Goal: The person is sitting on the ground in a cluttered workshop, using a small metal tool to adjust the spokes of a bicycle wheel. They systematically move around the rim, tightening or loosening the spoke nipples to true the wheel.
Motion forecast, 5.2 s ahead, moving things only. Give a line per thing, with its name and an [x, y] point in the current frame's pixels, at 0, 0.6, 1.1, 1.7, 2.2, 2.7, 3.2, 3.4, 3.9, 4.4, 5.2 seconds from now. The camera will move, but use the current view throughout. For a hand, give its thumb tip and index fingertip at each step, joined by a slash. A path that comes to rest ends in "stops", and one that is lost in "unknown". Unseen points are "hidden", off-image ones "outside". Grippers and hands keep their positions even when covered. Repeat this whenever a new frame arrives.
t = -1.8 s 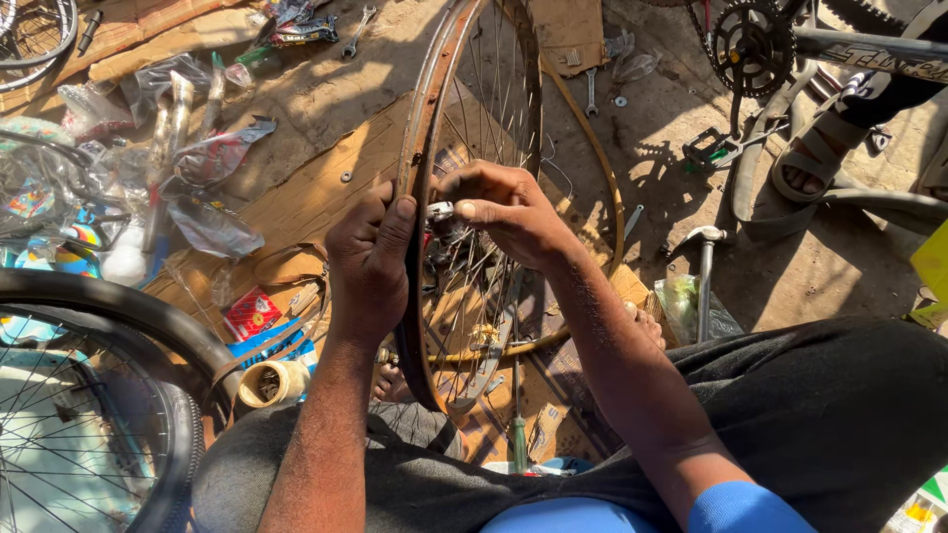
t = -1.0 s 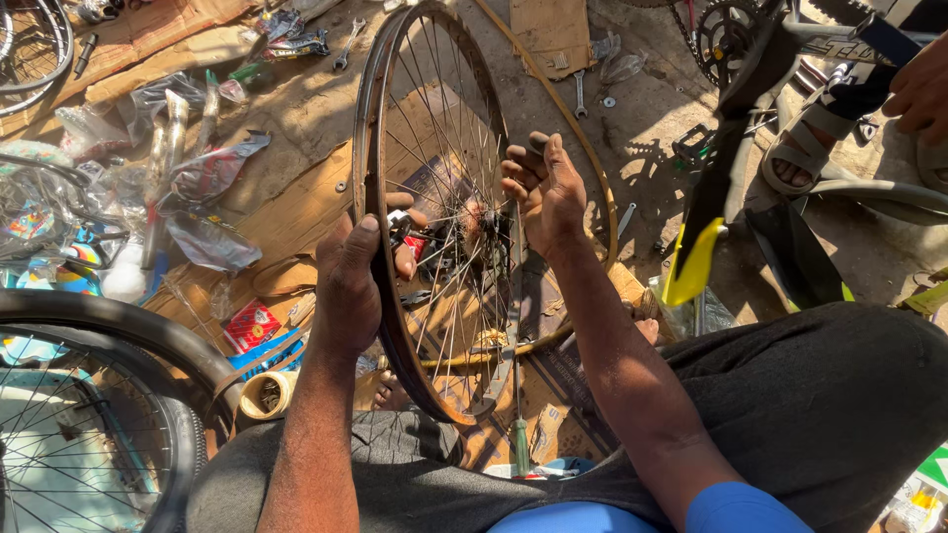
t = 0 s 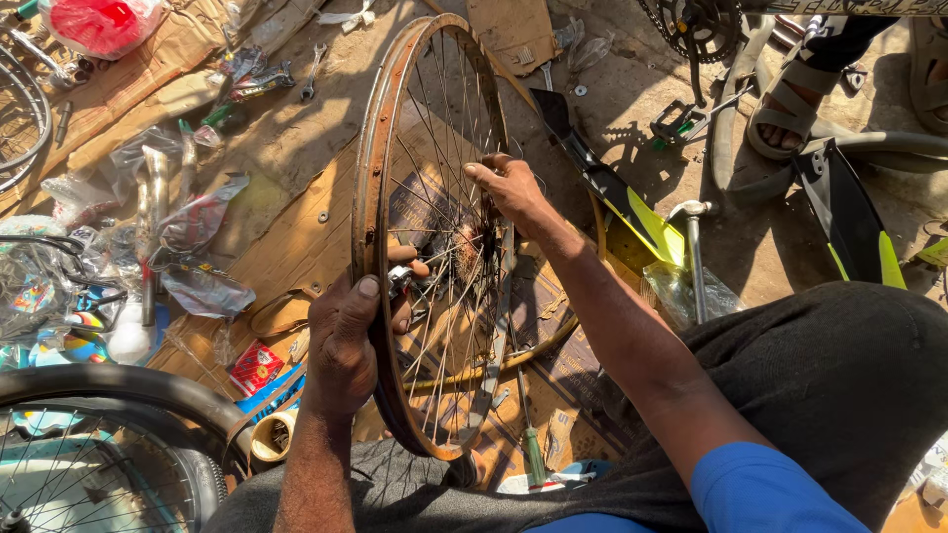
rusty spoked bicycle wheel: [436, 237] [431, 242] [424, 236] [397, 259] [408, 265] [413, 242] [413, 265] [424, 254] [413, 236] [418, 237] [408, 231]
small metal spoke wrench: [398, 275] [393, 274] [370, 271] [375, 288] [350, 281] [363, 284] [386, 269] [388, 281] [386, 277] [384, 274] [371, 282]
left hand: [367, 278]/[407, 251] [359, 273]/[400, 248] [342, 275]/[374, 255] [332, 287]/[343, 265] [306, 288]/[318, 255] [326, 284]/[335, 253] [340, 276]/[338, 231] [351, 276]/[348, 237] [338, 275]/[331, 235] [350, 281]/[355, 245] [333, 282]/[341, 254]
right hand: [469, 168]/[475, 175] [518, 139]/[545, 109] [367, 300]/[374, 265] [382, 281]/[357, 265] [345, 310]/[338, 264] [373, 311]/[367, 291] [371, 298]/[344, 274] [400, 270]/[360, 266] [335, 295]/[368, 284] [396, 296]/[388, 260] [359, 314]/[369, 255]

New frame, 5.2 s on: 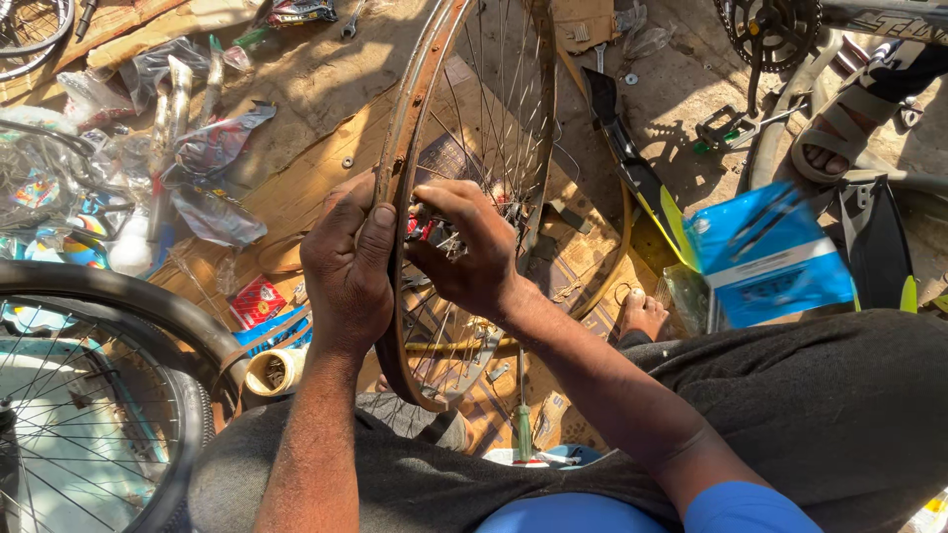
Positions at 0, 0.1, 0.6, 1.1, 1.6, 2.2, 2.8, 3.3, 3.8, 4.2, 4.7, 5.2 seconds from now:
rusty spoked bicycle wheel: [464, 170] [457, 169] [458, 181] [438, 180] [448, 199] [454, 211] [453, 216] [446, 221] [446, 222] [448, 227] [424, 243] [437, 245]
small metal spoke wrench: [416, 216] [411, 214] [435, 222] [424, 231] [429, 234] [431, 235] [428, 227] [433, 207] [445, 189] [442, 204] [400, 253] [419, 228]
left hand: [383, 207]/[393, 183] [382, 207]/[391, 185] [370, 207]/[398, 179] [392, 214]/[389, 188] [389, 222]/[393, 185] [392, 227]/[395, 198] [390, 233]/[398, 205] [392, 235]/[399, 200] [465, 279]/[415, 184] [443, 253]/[417, 191] [348, 223]/[350, 197] [370, 224]/[367, 187]
right hand: [399, 247]/[421, 188] [397, 248]/[416, 190] [421, 247]/[410, 181] [387, 221]/[418, 218] [436, 234]/[403, 225] [398, 240]/[416, 223] [428, 229]/[419, 205] [439, 203]/[430, 189] [445, 209]/[439, 181] [436, 217]/[428, 196] [394, 265]/[387, 239] [423, 231]/[406, 215]

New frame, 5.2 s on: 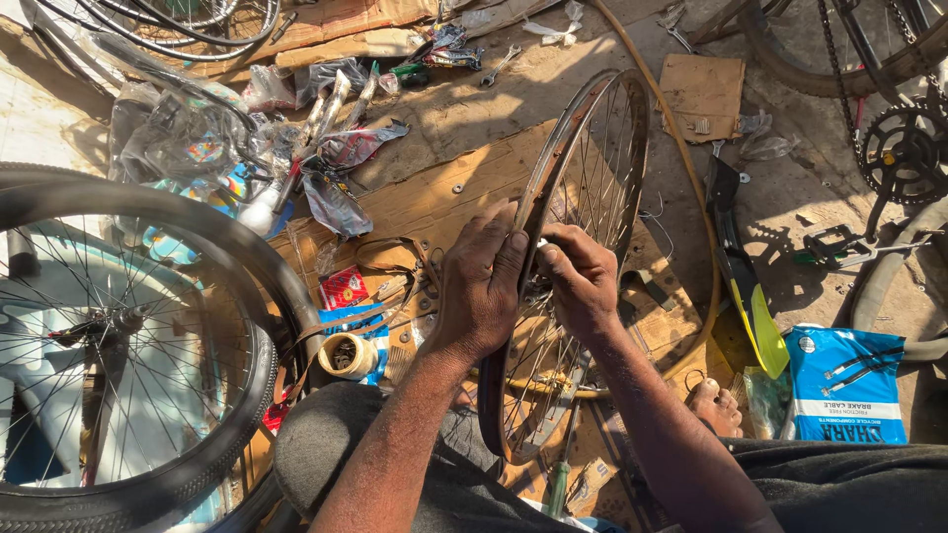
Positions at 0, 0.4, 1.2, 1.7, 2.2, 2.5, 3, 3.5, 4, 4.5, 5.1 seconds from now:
rusty spoked bicycle wheel: [566, 262] [575, 251] [587, 246] [580, 246] [592, 226] [585, 210] [577, 229] [584, 227] [572, 248] [578, 249] [581, 243]
small metal spoke wrench: [542, 246] [543, 236] [545, 213] [546, 210] [547, 241] [539, 216] [548, 252] [571, 251] [550, 247] [542, 249] [531, 252]
left hand: [516, 229]/[517, 198] [521, 232]/[524, 199] [534, 189]/[535, 190] [529, 190]/[535, 187] [528, 208]/[536, 177] [515, 202]/[523, 181] [535, 215]/[539, 183] [522, 214]/[542, 207] [529, 217]/[527, 188] [524, 226]/[524, 197] [513, 215]/[522, 203]
right hand: [546, 249]/[532, 232] [533, 228]/[513, 231] [552, 230]/[533, 187] [546, 230]/[541, 193] [537, 208]/[531, 224] [552, 209]/[530, 218] [558, 249]/[528, 223] [532, 231]/[557, 227] [556, 229]/[540, 219] [537, 218]/[523, 220] [521, 255]/[528, 238]

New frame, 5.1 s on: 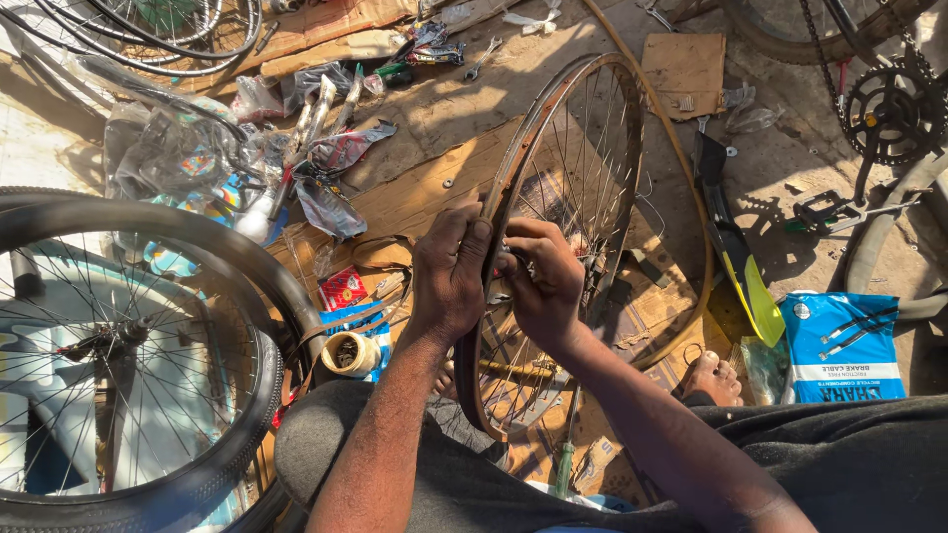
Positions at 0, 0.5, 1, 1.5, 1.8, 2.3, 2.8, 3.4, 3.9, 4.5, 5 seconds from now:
rusty spoked bicycle wheel: [551, 244] [543, 233] [547, 229] [571, 184] [567, 171] [551, 190] [570, 187] [541, 203] [535, 213] [542, 209] [535, 203]
small metal spoke wrench: [505, 256] [517, 230] [533, 235] [550, 220] [545, 210] [510, 222] [519, 231] [507, 221] hidden hidden [489, 222]
left hand: [482, 223]/[493, 210] [494, 225]/[497, 212] [525, 251]/[500, 232] [535, 265]/[510, 220] [534, 243]/[511, 185] [507, 247]/[491, 204] [498, 242]/[457, 191] [496, 224]/[472, 189] [501, 229]/[466, 199] [501, 230]/[472, 203] [486, 228]/[473, 220]
right hand: [496, 260]/[501, 243] [524, 227]/[525, 211] [541, 229]/[546, 208] [543, 224]/[556, 208] [543, 225]/[544, 204] [518, 230]/[508, 218] [503, 202]/[493, 215] [508, 237]/[504, 224] [477, 239]/[476, 230] [478, 219]/[493, 218] [477, 236]/[494, 208]

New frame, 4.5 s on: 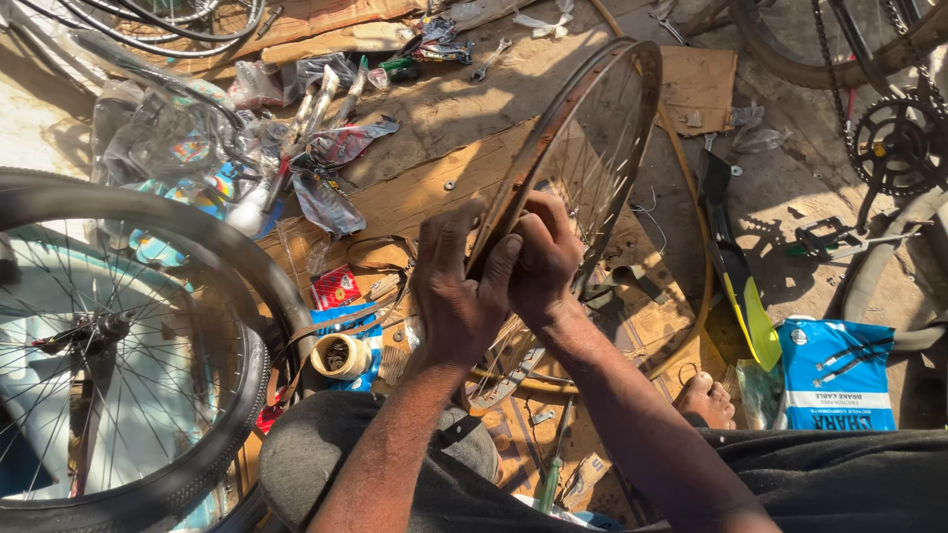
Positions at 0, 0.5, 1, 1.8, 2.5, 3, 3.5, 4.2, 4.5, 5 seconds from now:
rusty spoked bicycle wheel: [563, 222] [556, 215] [555, 224] [547, 195] [551, 214] [559, 258] [547, 269] [545, 254] [541, 246] [539, 245]
small metal spoke wrench: hidden [503, 229] [490, 246] [485, 243] [489, 239] [506, 264] [502, 257] [495, 247] [496, 257] hidden
left hand: [518, 241]/[489, 210] [503, 239]/[489, 228] [486, 243]/[475, 237] [465, 234]/[453, 228] [473, 258]/[461, 245] [501, 251]/[489, 244] [486, 259]/[474, 254] [488, 255]/[478, 252] [492, 257]/[477, 248] [498, 254]/[486, 245]
right hand: [492, 226]/[508, 226] [489, 242]/[508, 214] [499, 248]/[481, 242] [504, 254]/[493, 246] [501, 254]/[484, 223] [492, 271]/[482, 262] [476, 255]/[488, 248] [500, 259]/[502, 209] [499, 267]/[478, 229] [507, 269]/[501, 230]

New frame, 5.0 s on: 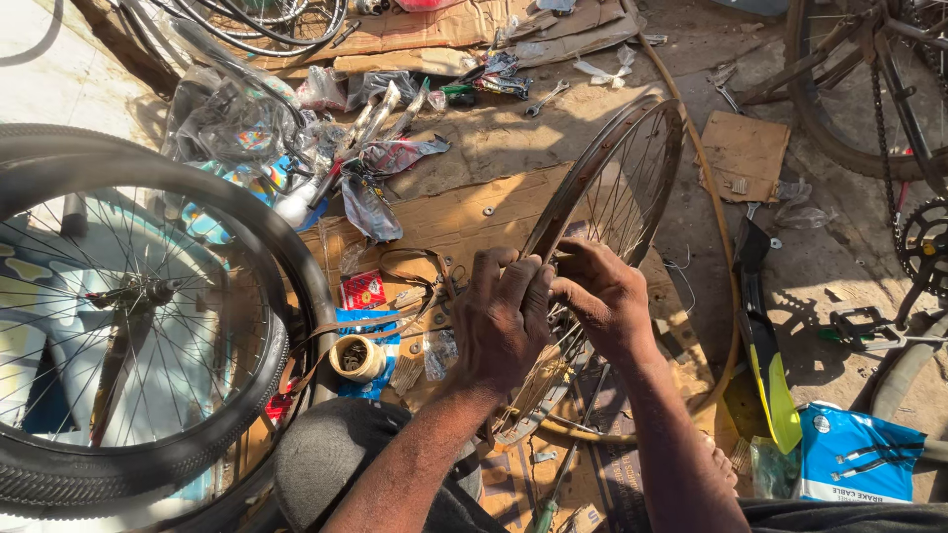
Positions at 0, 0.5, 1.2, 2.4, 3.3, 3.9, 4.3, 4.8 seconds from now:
rusty spoked bicycle wheel: [588, 266] [589, 274] [591, 269] [599, 270] [586, 273] [604, 271] [602, 282] [574, 279]
small metal spoke wrench: hidden hidden hidden [567, 293] hidden hidden hidden [534, 272]
left hand: [547, 269]/[537, 259] [554, 279]/[541, 267] [550, 279]/[538, 270] [548, 282]/[537, 269] [556, 287]/[542, 252] [567, 300]/[540, 252] [564, 300]/[554, 265] [523, 253]/[511, 237]
right hand: [551, 286]/[549, 249] [541, 267]/[546, 257] [537, 265]/[549, 265] [542, 271]/[557, 274] [554, 283]/[556, 267] [574, 281]/[567, 256] [564, 247]/[544, 250] [547, 282]/[536, 262]

